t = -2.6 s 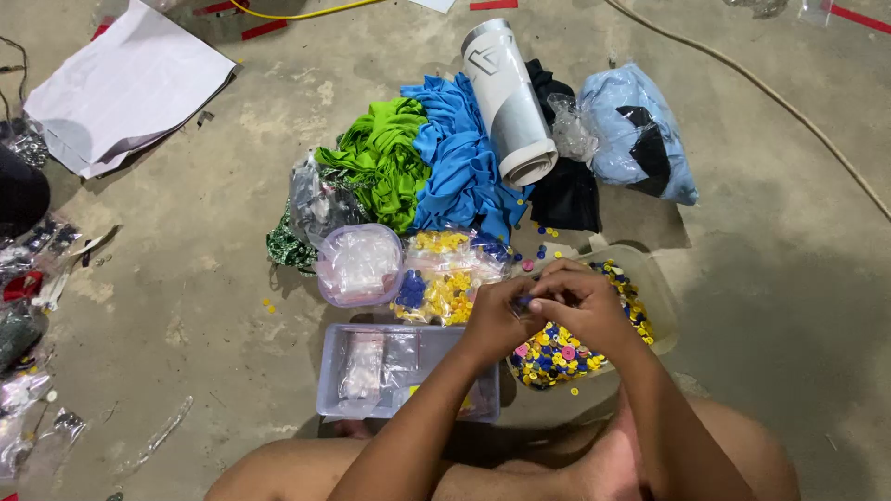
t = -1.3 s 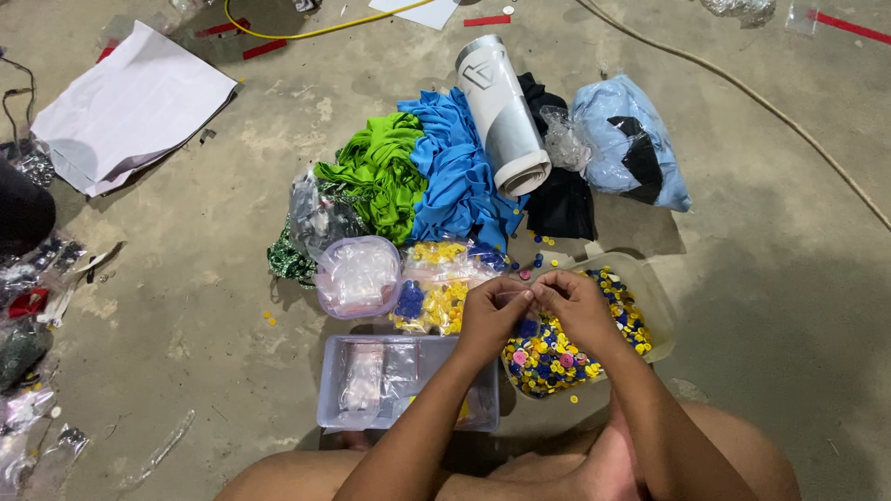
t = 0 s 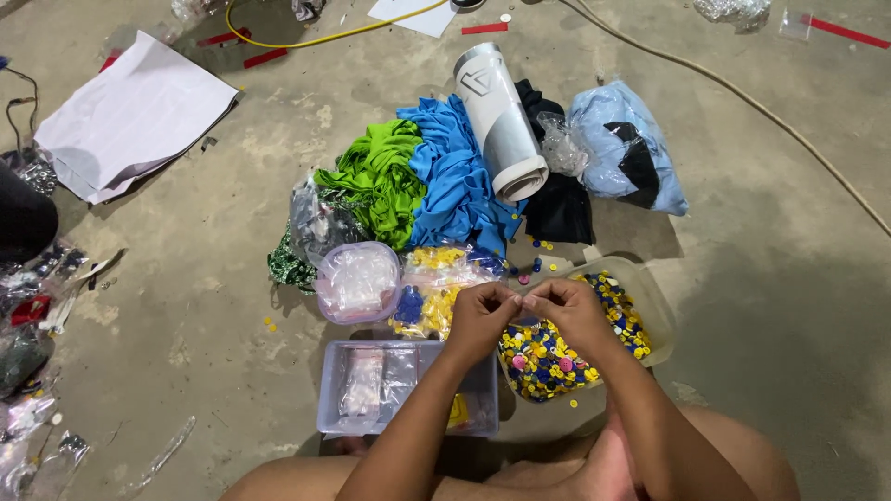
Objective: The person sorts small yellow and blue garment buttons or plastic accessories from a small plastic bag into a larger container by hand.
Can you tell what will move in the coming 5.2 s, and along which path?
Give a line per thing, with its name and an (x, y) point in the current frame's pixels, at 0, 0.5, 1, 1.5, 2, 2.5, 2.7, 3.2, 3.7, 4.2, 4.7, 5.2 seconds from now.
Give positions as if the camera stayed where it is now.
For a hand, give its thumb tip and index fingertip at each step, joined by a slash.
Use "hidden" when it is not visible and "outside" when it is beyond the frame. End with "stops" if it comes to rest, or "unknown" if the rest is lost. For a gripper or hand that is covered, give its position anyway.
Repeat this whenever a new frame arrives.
small clear bag of blue buttons: (522, 310) (506, 300) (495, 290) (460, 287) (441, 299) stops
small clear plastic bag: hidden hidden hidden hidden hidden (481, 339) (531, 337) (522, 301) (520, 312) stops
left hand: (521, 299)/(523, 301) (500, 285)/(500, 287) (491, 306)/(484, 296) (458, 299)/(449, 284) (433, 278)/(424, 272) (493, 344)/(499, 309) (523, 348)/(525, 340) (532, 327)/(528, 315) (522, 301)/(518, 301) (524, 307)/(508, 310) (531, 319)/(509, 313) (520, 318)/(509, 314)
right hand: (520, 298)/(519, 303) (508, 317)/(500, 301) (513, 318)/(509, 303) (475, 293)/(476, 286) (441, 375)/(445, 371) (475, 364)/(483, 361) (547, 323)/(542, 341) (534, 310)/(529, 308) (525, 306)/(519, 306) (525, 308)/(520, 302) (522, 308)/(519, 300) (526, 306)/(526, 313)

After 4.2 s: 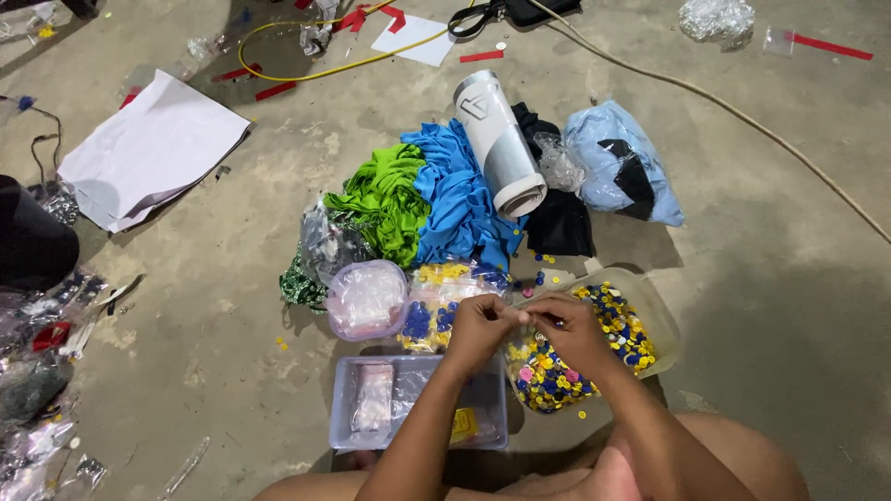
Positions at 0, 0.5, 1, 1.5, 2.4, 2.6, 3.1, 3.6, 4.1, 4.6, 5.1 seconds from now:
small clear plastic bag: (525, 324) (522, 321) (519, 322) (521, 323) (524, 322) (518, 319) (500, 302) (505, 309) (495, 300) (502, 304) (507, 309)
left hand: (526, 316)/(511, 320) (534, 328)/(513, 323) (524, 327)/(512, 324) (526, 324)/(511, 323) (538, 346)/(530, 319) (536, 343)/(526, 315) (516, 316)/(506, 291) (526, 329)/(517, 300) (517, 311)/(502, 282) (524, 320)/(510, 290) (529, 324)/(516, 292)
right hand: (528, 317)/(522, 311) (524, 317)/(521, 309) (528, 315)/(529, 322) (524, 325)/(525, 331) (528, 337)/(515, 330) (528, 331)/(527, 328) (519, 346)/(521, 339) (553, 291)/(547, 290) (551, 314)/(549, 305) (557, 303)/(555, 299) (582, 294)/(585, 288)

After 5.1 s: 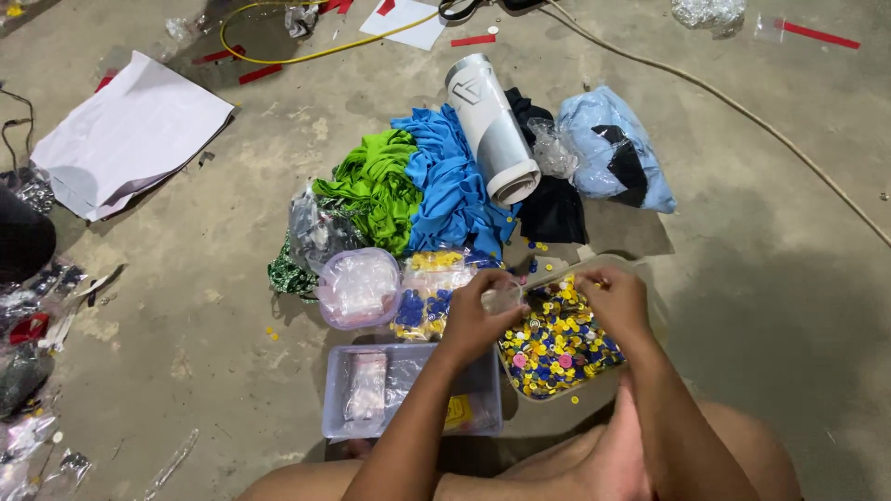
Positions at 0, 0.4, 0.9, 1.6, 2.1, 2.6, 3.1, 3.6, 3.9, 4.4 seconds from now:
small clear plastic bag: (501, 298) (484, 289) (483, 289) (497, 295) (497, 298) (499, 298) (506, 302) (494, 296) stops
left hand: (524, 313)/(510, 281) (512, 290)/(494, 266) (509, 293)/(492, 270) (518, 305)/(505, 283) (519, 309)/(508, 286) (518, 310)/(507, 289) (525, 323)/(516, 291) (516, 307)/(505, 278) stops
right hand: (576, 283)/(578, 277) (544, 328)/(536, 323) (545, 318)/(536, 299) (557, 306)/(549, 284) (539, 339)/(536, 331) (544, 323)/(543, 316) (543, 289)/(539, 284) (530, 315)/(530, 307) (531, 316)/(529, 311) (536, 318)/(543, 324)

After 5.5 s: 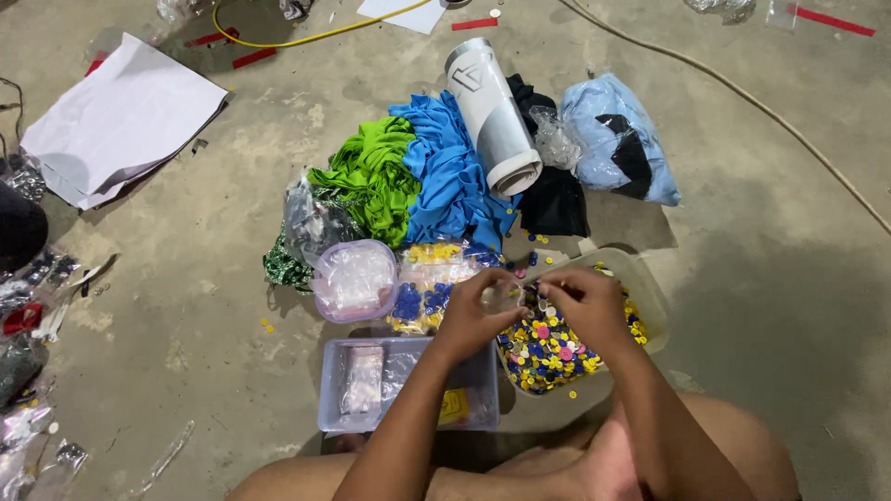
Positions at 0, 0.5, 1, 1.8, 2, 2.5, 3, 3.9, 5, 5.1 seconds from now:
small clear plastic bag: (501, 296) (492, 289) (495, 293) (492, 292) (491, 291) (501, 298) (483, 284) (498, 293) stops
left hand: (525, 314)/(516, 282) (512, 296)/(501, 275) (517, 306)/(507, 279) (514, 304)/(505, 276) (512, 302)/(503, 277) (521, 315)/(514, 283) (505, 288)/(492, 267) (517, 305)/(507, 279) (512, 300)/(501, 277) (512, 299)/(500, 276)
right hand: (541, 289)/(537, 281) (537, 332)/(532, 327) (545, 306)/(538, 304) (558, 300)/(553, 289) (532, 322)/(529, 314) (550, 287)/(545, 280) (524, 327)/(526, 319) (544, 297)/(545, 294) (550, 335)/(545, 332) (555, 332)/(548, 333)

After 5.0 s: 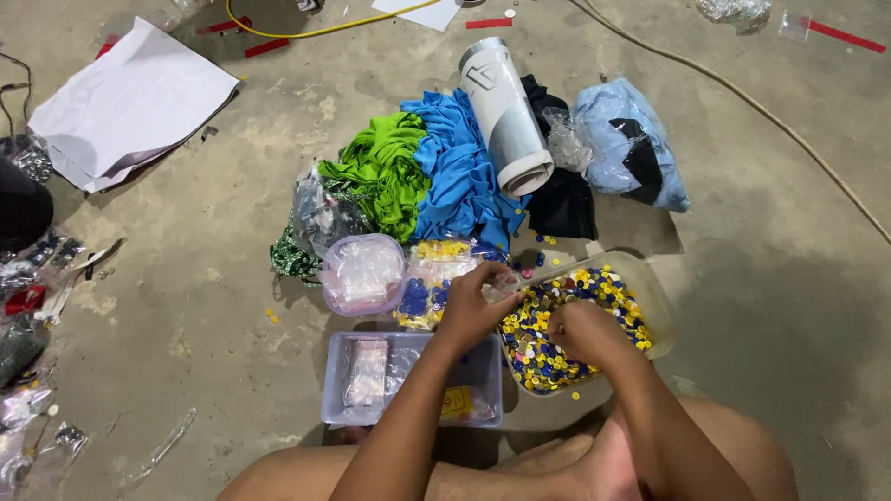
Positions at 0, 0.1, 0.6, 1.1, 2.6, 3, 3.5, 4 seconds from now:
small clear plastic bag: (500, 288) (501, 288) (500, 289) (509, 295) (503, 289) (521, 297) (497, 284) (494, 285)
left hand: (520, 299)/(509, 276) (520, 298)/(509, 275) (519, 300)/(512, 278) (527, 309)/(521, 285) (525, 298)/(515, 274) (542, 317)/(536, 288) (518, 290)/(504, 268) (516, 287)/(502, 267)
right hand: (555, 336)/(549, 332) (559, 333)/(553, 333) (546, 332)/(542, 337) (554, 308)/(548, 309) (550, 342)/(547, 336) (560, 288)/(560, 278) (562, 330)/(557, 326) (556, 347)/(549, 333)

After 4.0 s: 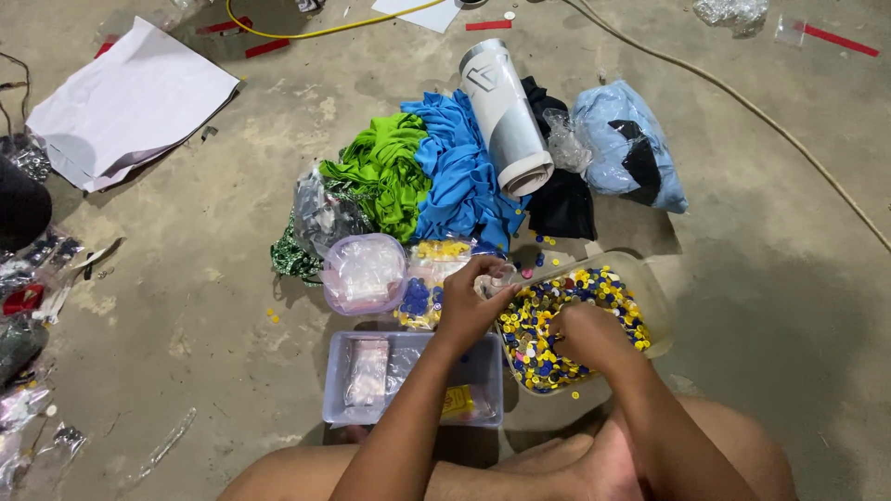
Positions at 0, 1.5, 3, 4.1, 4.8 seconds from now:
right hand: (556, 345)/(549, 332) (554, 315)/(549, 314) (520, 343)/(514, 303) (555, 323)/(548, 315) (522, 308)/(520, 304)

